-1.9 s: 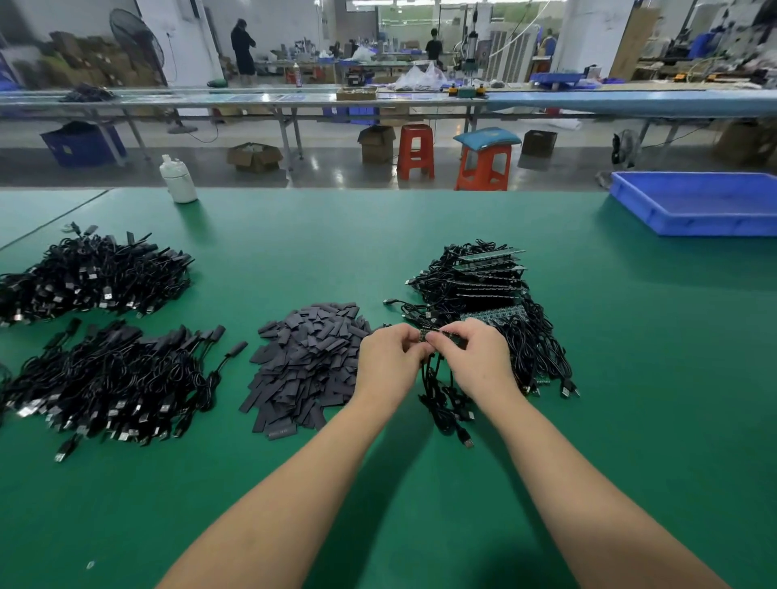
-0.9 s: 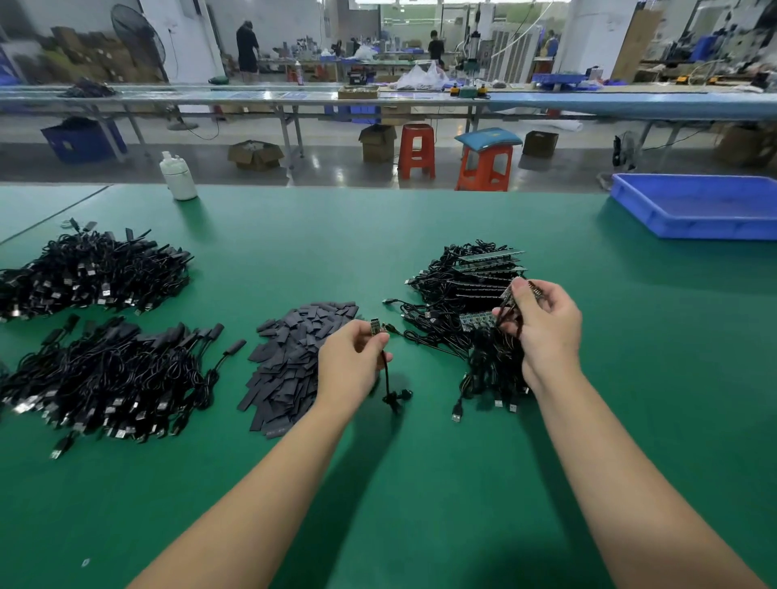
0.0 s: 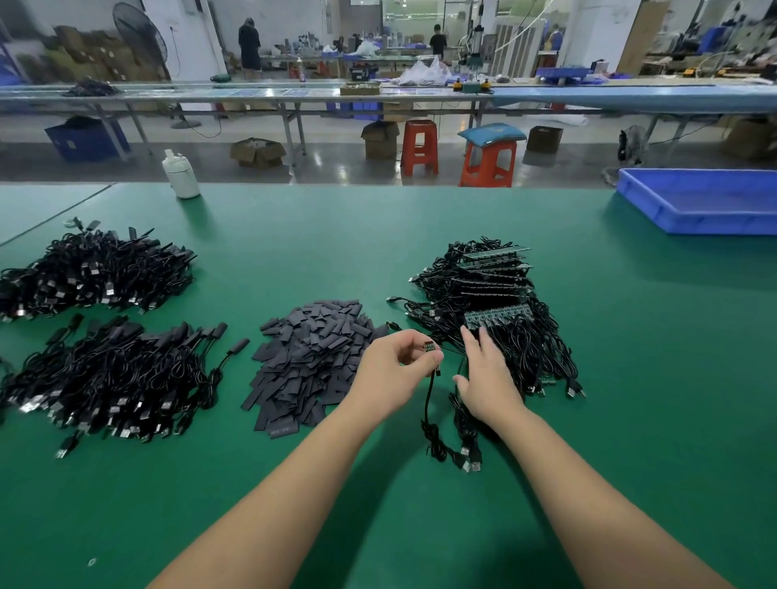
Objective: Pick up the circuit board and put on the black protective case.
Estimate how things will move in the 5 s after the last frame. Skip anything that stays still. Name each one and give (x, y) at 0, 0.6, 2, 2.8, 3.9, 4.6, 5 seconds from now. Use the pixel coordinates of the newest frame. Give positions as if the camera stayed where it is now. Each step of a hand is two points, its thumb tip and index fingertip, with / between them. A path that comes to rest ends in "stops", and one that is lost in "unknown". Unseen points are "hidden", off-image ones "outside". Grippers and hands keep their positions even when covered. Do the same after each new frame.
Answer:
circuit board with black USB cable: (431, 350) (393, 377) (392, 423) (391, 426) (395, 423) stops
flat black protective case: hidden hidden hidden (357, 425) (376, 423) (380, 425) (388, 428)
left hand: (439, 352)/(438, 356) (389, 360)/(389, 374) (349, 414)/(343, 416) (359, 425)/(362, 413) (379, 429)/(380, 409) (381, 427)/(387, 412) (392, 432)/(397, 425)
right hand: (459, 373)/(465, 327) (398, 381)/(391, 388) (403, 425)/(392, 419) stops

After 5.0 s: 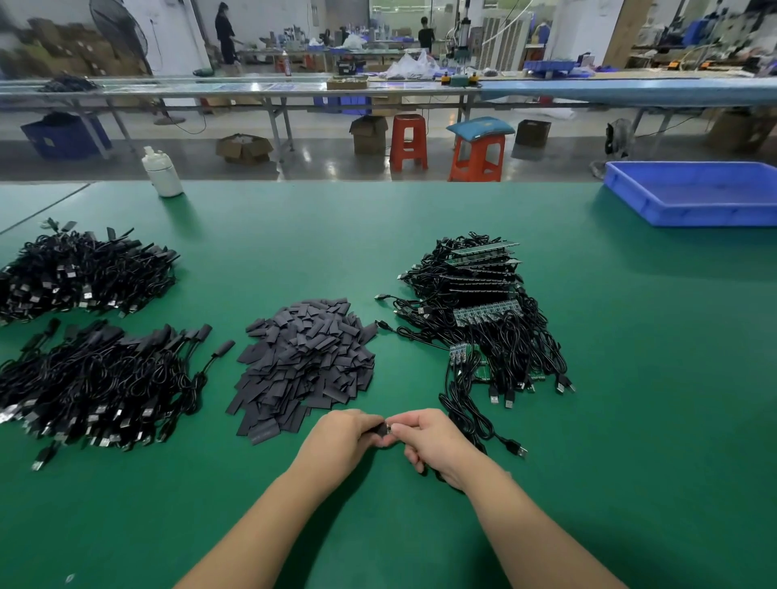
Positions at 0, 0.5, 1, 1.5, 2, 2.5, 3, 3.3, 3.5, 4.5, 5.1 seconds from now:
circuit board with black USB cable: (387, 429) (391, 430) (399, 402) (408, 373) (223, 348) hidden hidden hidden hidden hidden hidden
circuit board with black USB cable: (452, 353) (452, 353) (452, 353) (452, 353) (452, 353) (446, 379) (440, 383) (401, 373) (408, 375) (409, 375) (384, 367)
circuit board with black USB cable: (458, 353) (458, 353) (458, 353) (458, 353) (458, 353) (452, 378) (446, 383) (410, 373) (416, 373) (419, 372) (456, 366)
circuit board with black USB cable: (464, 353) (464, 353) (464, 353) (464, 353) (464, 353) (456, 377) (452, 383) (417, 372) (425, 373) (426, 375) (462, 367)
flat black protective case: (378, 429) (385, 429) (399, 392) (414, 354) (228, 333) hidden hidden hidden hidden hidden hidden
left hand: (381, 432)/(386, 426) (386, 429)/(390, 425) (378, 440)/(388, 413) (404, 425)/(409, 430) (236, 367)/(223, 361) (196, 397)/(206, 385) (313, 378)/(322, 367) (402, 382)/(404, 382) (409, 385)/(406, 393) (412, 380)/(408, 405) (392, 375)/(384, 384)
right hand: (394, 429)/(385, 423) (396, 427)/(379, 428) (394, 428)/(377, 434) (404, 371)/(396, 364) (443, 402)/(444, 386) (439, 400)/(455, 400) (440, 405)/(460, 374) (414, 406)/(412, 402) (416, 380)/(419, 386) (420, 373)/(421, 394) (444, 356)/(444, 338)

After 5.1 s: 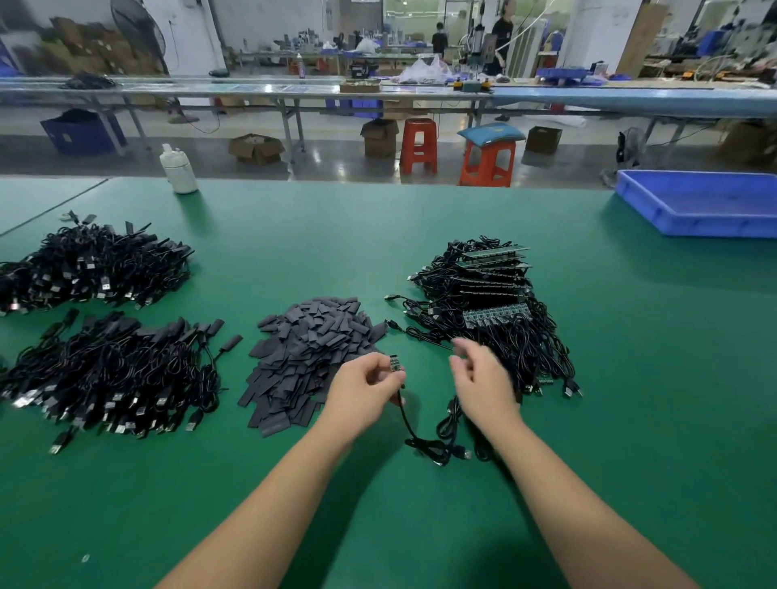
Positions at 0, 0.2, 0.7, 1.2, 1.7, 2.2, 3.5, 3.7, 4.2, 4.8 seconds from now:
circuit board with black USB cable: (396, 364) (395, 360) (380, 421) (386, 425) (398, 427) (396, 421) (399, 422) stops
left hand: (403, 372)/(395, 381) (409, 365)/(399, 377) (331, 398)/(338, 385) (340, 400)/(339, 401) (380, 427)/(380, 408) (377, 423)/(380, 409) (382, 423)/(384, 403) (383, 423)/(389, 409) (383, 426)/(389, 414) (392, 429)/(398, 421)
right hand: (454, 356)/(454, 338) (405, 363)/(386, 377) (391, 424)/(384, 430) (398, 426)/(387, 427) (409, 425)/(394, 430) (409, 420)/(397, 422) (412, 419)/(398, 421) (411, 421)/(398, 427) (411, 420)/(399, 421) (405, 423)/(393, 419)

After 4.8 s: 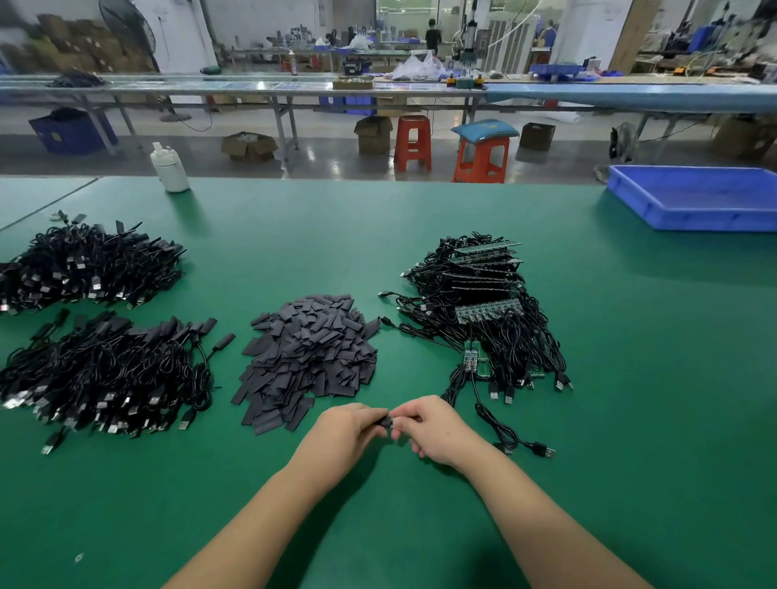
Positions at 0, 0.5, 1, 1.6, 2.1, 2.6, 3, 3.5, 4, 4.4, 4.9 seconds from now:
circuit board with black USB cable: (390, 423) (392, 424) (393, 420) (393, 421) (396, 389) (333, 392) hidden hidden hidden hidden hidden
circuit board with black USB cable: (467, 359) (467, 359) (467, 359) (467, 359) (467, 359) (467, 359) (467, 359) (433, 363) (419, 366) (418, 365) (415, 372)
circuit board with black USB cable: (474, 359) (474, 359) (474, 359) (474, 359) (474, 359) (474, 359) (474, 359) (440, 364) (427, 367) (425, 365) (422, 371)
flat black protective case: (384, 423) (386, 424) (387, 420) (389, 420) (388, 379) (331, 374) hidden hidden hidden hidden hidden
left hand: (385, 425)/(391, 416) (386, 426)/(392, 414) (387, 420)/(394, 405) (389, 419)/(393, 416) (382, 402)/(374, 371) (335, 382)/(339, 390) (186, 385)/(169, 381) (375, 381)/(377, 368) (416, 370)/(420, 368) (416, 369)/(416, 379) (416, 377)/(413, 385)
right hand: (398, 418)/(386, 414) (404, 420)/(394, 406) (408, 415)/(391, 405) (399, 415)/(391, 395) (396, 393)/(387, 389) (433, 359)/(432, 352) (462, 384)/(463, 374) (445, 378)/(439, 361) (425, 377)/(417, 374) (426, 371)/(420, 365) (424, 374)/(421, 375)

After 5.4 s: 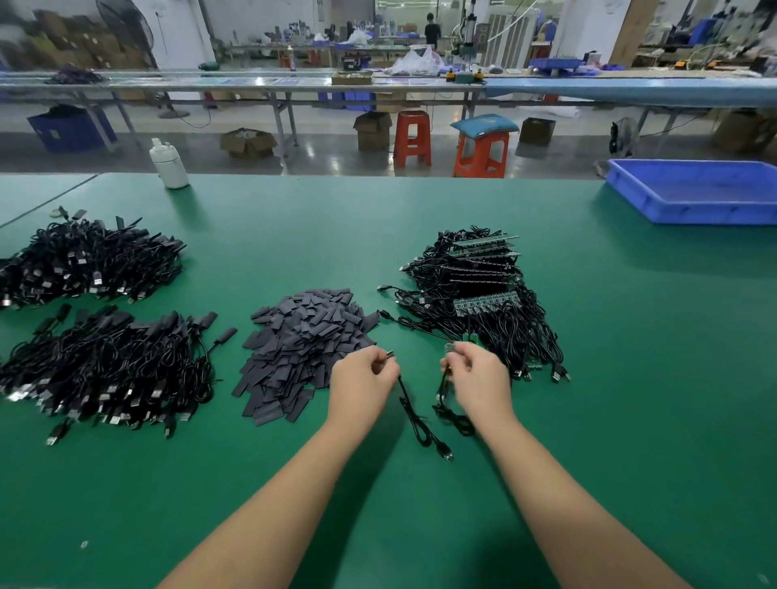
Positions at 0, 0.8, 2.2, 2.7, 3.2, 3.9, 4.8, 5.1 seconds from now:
circuit board with black USB cable: (391, 357) (392, 391) (375, 417) (376, 417) (379, 419) (377, 415) (381, 416) (384, 416)
circuit board with black USB cable: (450, 350) hidden (456, 367) stops
flat black protective case: hidden hidden hidden (343, 422) (355, 411) (359, 413) (367, 414) (371, 414)
left hand: (391, 360)/(390, 375) (388, 390)/(385, 392) (298, 404)/(286, 411) (342, 426)/(343, 406) (350, 418)/(364, 404) (356, 413)/(360, 403) (360, 413)/(371, 397) (365, 413)/(374, 401)
right hand: (453, 354)/(449, 344) (401, 395)/(393, 401) (389, 416)/(378, 416) (388, 416)/(377, 416) (388, 417)/(378, 418) (391, 412)/(380, 409) (392, 412)/(381, 411) (395, 413)/(385, 413)

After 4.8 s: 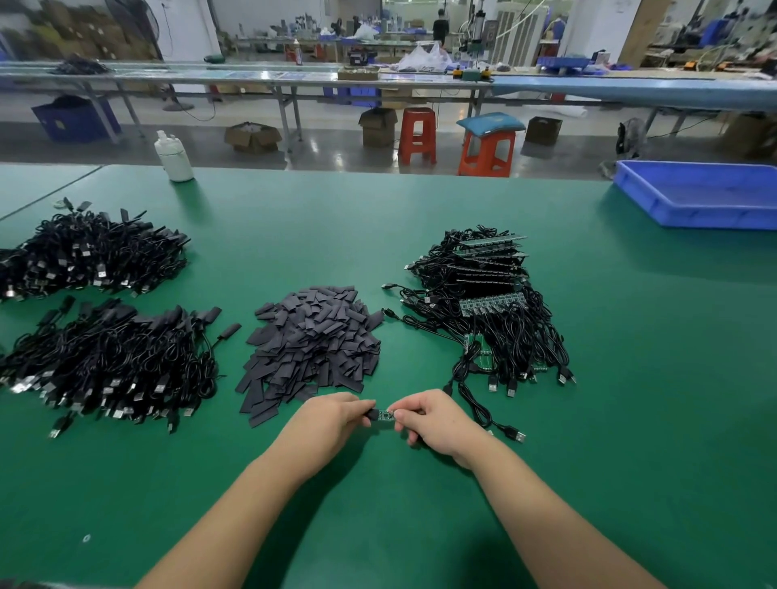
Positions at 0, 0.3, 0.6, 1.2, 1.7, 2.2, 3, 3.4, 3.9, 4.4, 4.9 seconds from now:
circuit board with black USB cable: (386, 417) (389, 416) (390, 417) (392, 418) (390, 397) (400, 369) hidden hidden hidden hidden hidden
circuit board with black USB cable: (463, 367) (463, 367) (463, 367) (463, 367) (463, 367) (463, 367) (460, 377) (453, 381) (409, 399) (405, 408) (403, 412)
flat black protective case: (371, 414) (376, 414) (383, 414) (389, 417) (383, 386) (402, 351) hidden hidden hidden hidden hidden
flat black protective case: hidden hidden hidden hidden hidden hidden hidden hidden hidden (368, 395) (393, 410)
left hand: (364, 412)/(376, 396) (370, 413)/(379, 401) (385, 414)/(390, 401) (390, 418)/(400, 404) (376, 402)/(374, 361) (403, 427)/(403, 423) (212, 384)/(187, 359) (297, 388)/(282, 388) (285, 386)/(286, 382) (357, 389)/(354, 396) (397, 415)/(400, 395)
right hand: (396, 412)/(386, 411) (400, 413)/(389, 413) (395, 415)/(386, 420) (400, 415)/(388, 402) (393, 400)/(382, 399) (397, 365)/(391, 365) (455, 404)/(476, 401) (455, 398)/(459, 386) (419, 402)/(411, 414) (416, 406)/(404, 412) (401, 408)/(401, 425)

